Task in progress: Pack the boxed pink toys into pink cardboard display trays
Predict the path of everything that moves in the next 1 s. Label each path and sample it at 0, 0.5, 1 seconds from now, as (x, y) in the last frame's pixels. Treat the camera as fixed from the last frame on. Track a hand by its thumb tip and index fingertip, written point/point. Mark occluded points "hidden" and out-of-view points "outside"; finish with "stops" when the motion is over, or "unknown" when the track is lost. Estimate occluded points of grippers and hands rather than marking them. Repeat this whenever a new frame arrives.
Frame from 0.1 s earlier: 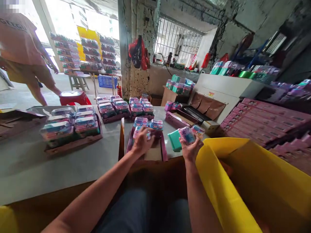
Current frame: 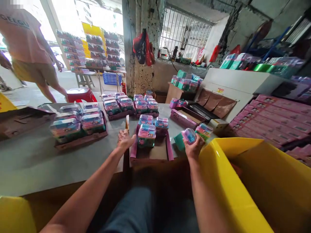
left hand: (138, 135)/(133, 131) (135, 143)/(136, 141) (135, 143)/(137, 141)
right hand: (185, 138)/(196, 133) (149, 136)/(157, 122) (152, 142)/(164, 130)

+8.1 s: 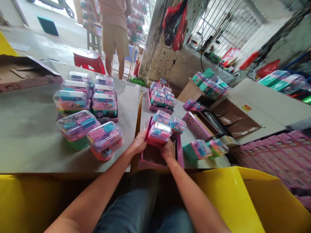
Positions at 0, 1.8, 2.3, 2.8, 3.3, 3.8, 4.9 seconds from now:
boxed toy with pink base: (105, 140) (170, 168) (196, 187) (200, 179) (189, 141) (187, 142) (179, 139)
right hand: (157, 143)/(163, 139) (181, 176)/(173, 159) (204, 187)/(194, 173) (200, 175)/(200, 162) (190, 146)/(191, 139) (186, 146)/(200, 138) (166, 147)/(162, 146)

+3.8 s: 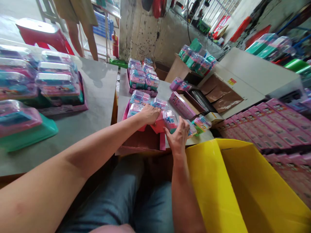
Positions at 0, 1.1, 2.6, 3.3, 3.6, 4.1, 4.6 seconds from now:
boxed toy with pink base: (136, 114) (136, 114) (137, 121) (137, 115) stops
boxed toy with pink base: (165, 121) (158, 120) (156, 120) (157, 120) (158, 119) stops
left hand: (155, 126)/(158, 114) (144, 123)/(152, 110) (147, 120)/(150, 109) (147, 117)/(153, 105) (148, 117)/(154, 107) (147, 150)/(149, 148) (143, 146)/(148, 146)
right hand: (165, 126)/(179, 116) (146, 130)/(143, 130) (151, 125)/(151, 116) (152, 125)/(155, 110) (160, 125)/(159, 109) (153, 135)/(153, 132) (148, 132)/(145, 127)

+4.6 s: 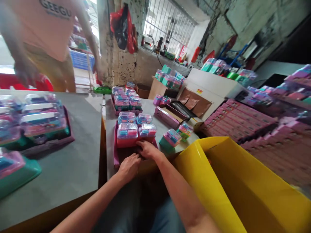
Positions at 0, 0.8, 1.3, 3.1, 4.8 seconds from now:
boxed toy with teal base: (170, 140) (159, 146) (140, 146) (130, 148) (127, 148)
left hand: (137, 164)/(142, 163) (123, 147)/(125, 147) (128, 160)/(120, 145) unknown
right hand: (140, 149)/(137, 144) (163, 153)/(168, 132) (138, 152)/(143, 133) (134, 147)/(138, 139) (137, 158)/(137, 144)

